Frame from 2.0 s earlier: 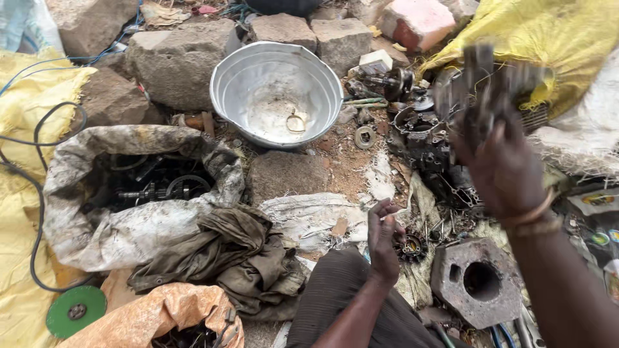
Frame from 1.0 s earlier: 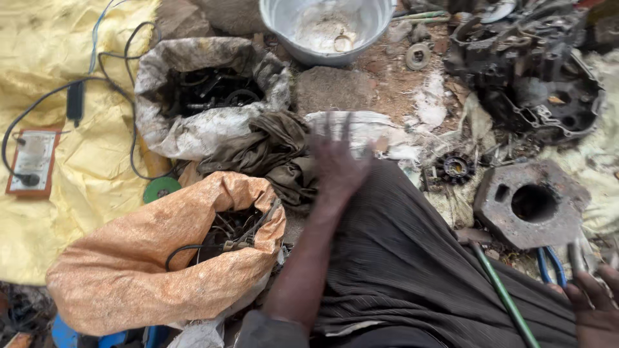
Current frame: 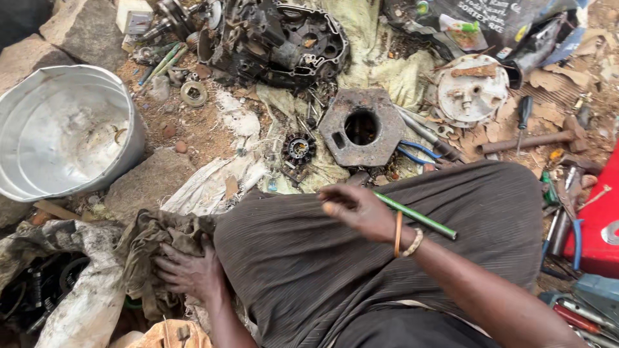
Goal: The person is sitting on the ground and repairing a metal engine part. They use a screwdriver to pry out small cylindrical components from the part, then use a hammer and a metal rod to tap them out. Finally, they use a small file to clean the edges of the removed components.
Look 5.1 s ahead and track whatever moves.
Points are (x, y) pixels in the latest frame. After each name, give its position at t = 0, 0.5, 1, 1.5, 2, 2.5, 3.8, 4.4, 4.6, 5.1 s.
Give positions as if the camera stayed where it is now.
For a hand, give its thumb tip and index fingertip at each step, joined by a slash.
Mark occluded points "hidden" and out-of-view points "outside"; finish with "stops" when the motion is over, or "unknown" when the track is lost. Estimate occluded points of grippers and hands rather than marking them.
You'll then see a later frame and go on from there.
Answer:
olive-brown rag: (160, 253) (153, 240) (148, 240) (162, 240) (155, 243) (179, 225) (118, 275) (161, 260) (157, 260) (170, 246)
small black stator coil: (299, 148) (294, 144) (294, 148) (237, 99) stops
left hand: (207, 240)/(160, 247) (211, 228)/(167, 238) (211, 230)/(166, 238) (211, 235)/(180, 230) (201, 235)/(167, 237) (191, 245)/(183, 249) (112, 302)/(96, 284) (146, 265)/(146, 251) (138, 265)/(136, 256) (145, 239)/(133, 243)
right hand: (320, 209)/(315, 189) (306, 148)/(278, 136) (299, 161)/(279, 130) (271, 194)/(268, 170) (413, 188)/(410, 175) (386, 221)/(381, 205) (158, 306)/(149, 288) (164, 260)/(162, 241) (173, 268)/(173, 252) (239, 255)/(233, 245)

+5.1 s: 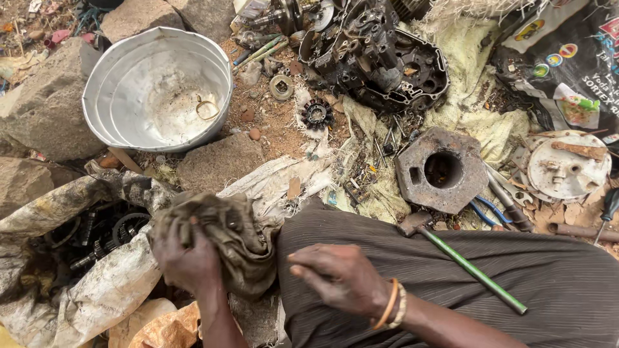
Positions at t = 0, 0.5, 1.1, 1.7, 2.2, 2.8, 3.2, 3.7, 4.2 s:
olive-brown rag: (222, 237) (227, 226) (225, 231) (224, 233) (221, 234) (221, 216) stops
small terminal block with brass studs: hidden hidden hidden (359, 187) (367, 190) (393, 211) (403, 214) stops
left hand: (198, 222)/(183, 221) (256, 202)/(222, 198) (254, 208)/(222, 208) (254, 207)/(221, 205) (246, 200)/(210, 196) (346, 203)/(324, 194) (409, 216)/(390, 195) (416, 214)/(398, 197) (411, 213)/(397, 201)
right hand: (298, 271)/(294, 259) (400, 96)/(403, 101) (393, 65)/(400, 71) (362, 204)/(366, 185) (372, 206)/(375, 194) (411, 230)/(407, 219) (415, 243)/(417, 227) (415, 244)/(418, 232) (413, 249)/(413, 236)

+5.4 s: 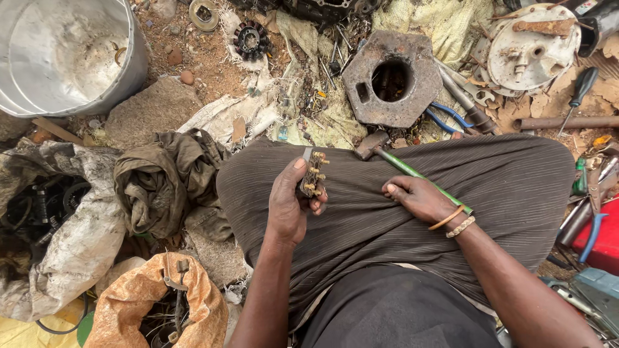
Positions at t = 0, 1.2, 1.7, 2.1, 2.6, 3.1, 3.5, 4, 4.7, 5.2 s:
small terminal block with brass studs: (311, 172) (312, 176) (316, 175) (323, 171) (326, 172) (330, 171) (330, 173) (327, 177) (271, 191) (299, 178)
left hand: (299, 164)/(322, 166) (303, 174)/(305, 157) (313, 174)/(307, 158) (319, 172)/(314, 160) (323, 174)/(317, 161) (327, 172)/(319, 161) (329, 172)/(321, 162) (331, 177)/(318, 162) (251, 186)/(272, 165) (287, 182)/(296, 158)
right hand: (391, 194)/(390, 193) (331, 194)/(329, 205) (326, 206)/(327, 192) (333, 206)/(333, 197) (333, 207)/(334, 195) (341, 200)/(339, 194) (345, 195)/(336, 199) (344, 200)/(337, 198) (262, 69)/(254, 59) (310, 197)/(310, 185)

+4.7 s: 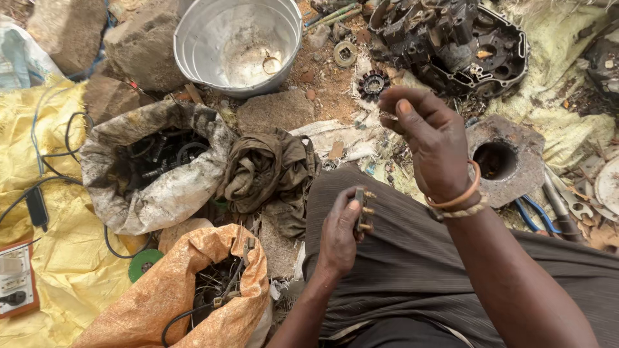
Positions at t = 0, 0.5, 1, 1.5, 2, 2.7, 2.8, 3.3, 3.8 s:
small terminal block with brass studs: (362, 211) (395, 207) (398, 212) (402, 216) (407, 211) (406, 213) (406, 214) (413, 215) (406, 211)
left hand: (353, 199)/(366, 190) (390, 205)/(394, 191) (392, 207)/(395, 198) (401, 210)/(400, 203) (405, 208)/(404, 199) stops
right hand: (406, 114)/(399, 105) (399, 226)/(401, 217) (399, 229)/(402, 219) (403, 234)/(408, 222) (408, 231)/(408, 223) (410, 230)/(408, 220) (410, 232)/(412, 220) (412, 228)/(400, 230) (416, 227)/(403, 224)

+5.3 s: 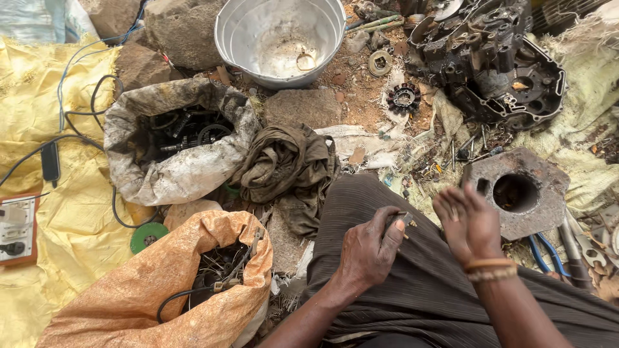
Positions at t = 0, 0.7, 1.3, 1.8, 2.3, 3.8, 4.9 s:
small terminal block with brass studs: (401, 222) (405, 217) (425, 217) (416, 215) (416, 214) (402, 214) (405, 215)
left hand: (400, 219)/(398, 211) (398, 206)/(406, 195) (426, 217)/(417, 196) (415, 209)/(414, 201) (418, 210)/(413, 199) (415, 216)/(402, 189) (392, 204)/(404, 201)
right hand: (473, 179)/(445, 180) (407, 239)/(416, 222) (418, 238)/(421, 227) (413, 239)/(416, 223) (412, 236)/(414, 224) (435, 227)/(408, 224) (426, 211)/(420, 215)

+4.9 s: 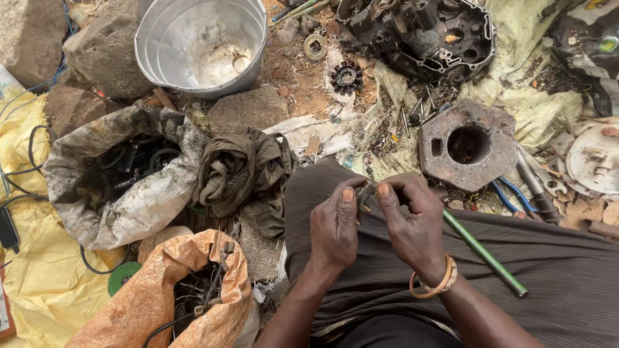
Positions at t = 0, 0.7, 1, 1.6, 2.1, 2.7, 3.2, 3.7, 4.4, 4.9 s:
small terminal block with brass studs: (365, 195) (389, 200) (389, 200) (393, 199) (395, 200) (399, 202) (403, 203) (407, 203) (405, 206) (388, 199)
left hand: (346, 188)/(364, 180) (379, 197)/(377, 186) (381, 197)/(377, 186) (389, 197)/(381, 189) (393, 200)/(382, 188) (400, 200)/(387, 191) (405, 202)/(391, 193) (405, 201)/(393, 195) (408, 204)/(395, 197) (382, 194)/(377, 194)
right hand: (385, 187)/(382, 191) (401, 206)/(389, 211) (413, 199)/(394, 206) (407, 203)/(391, 209) (409, 206)/(391, 207) (413, 210)/(402, 208) (417, 211)/(403, 210) (420, 212)/(402, 214) (415, 214)/(402, 214) (391, 250)/(394, 242)

